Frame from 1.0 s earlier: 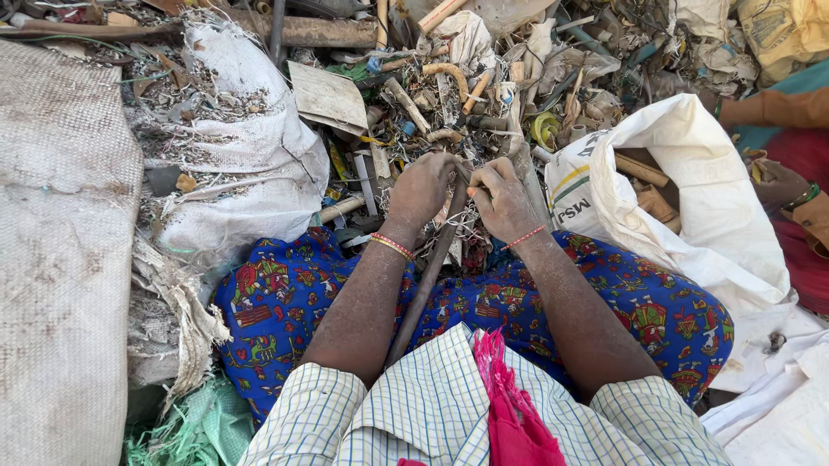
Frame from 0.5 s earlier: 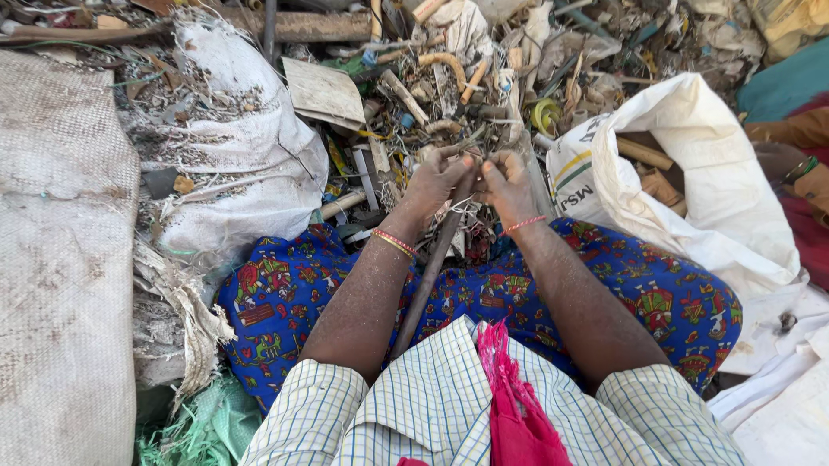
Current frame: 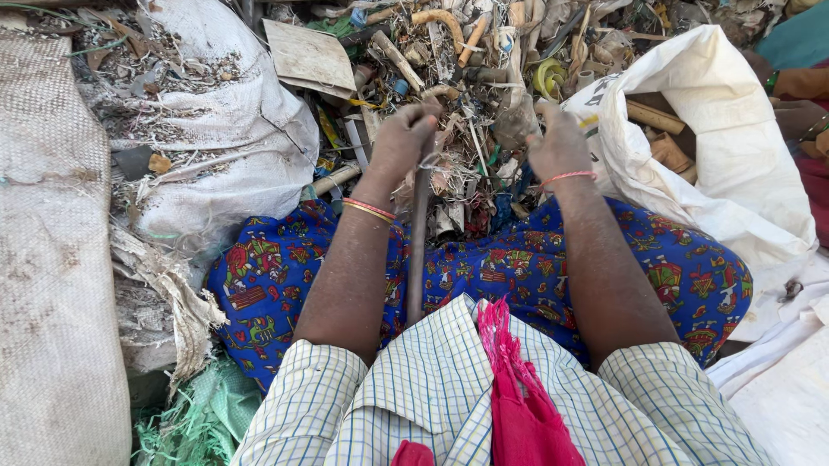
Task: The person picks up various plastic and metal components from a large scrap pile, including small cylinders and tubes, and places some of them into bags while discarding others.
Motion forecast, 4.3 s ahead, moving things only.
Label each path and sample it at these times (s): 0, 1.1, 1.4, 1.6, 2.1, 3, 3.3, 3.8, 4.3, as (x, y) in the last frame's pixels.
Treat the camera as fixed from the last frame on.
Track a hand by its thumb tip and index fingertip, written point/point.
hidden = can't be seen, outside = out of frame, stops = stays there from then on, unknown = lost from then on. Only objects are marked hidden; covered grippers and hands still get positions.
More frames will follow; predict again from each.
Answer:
long dark brown pipe: (420, 223) (384, 152) (401, 132) (430, 107) (656, 46) hidden hidden hidden hidden
tangled white string with yellowish tuft: (447, 162) (498, 136) (504, 167) (503, 173) (499, 188) (499, 188) (499, 188) (499, 188) hidden
left hand: (433, 119)/(439, 113) (324, 88)/(316, 84) (324, 83)/(310, 75) (378, 76)/(373, 61) (490, 136)/(487, 96) (442, 140)/(431, 112) (401, 167)/(389, 156) (420, 195)/(395, 167) (431, 203)/(422, 194)
right hand: (530, 133)/(537, 104) (642, 76)/(629, 75) (527, 142)/(539, 111) (475, 152)/(483, 114) (689, 76)/(696, 59) (513, 144)/(519, 123) (489, 165)/(495, 144) (495, 181)/(505, 174) (490, 209)/(494, 205)

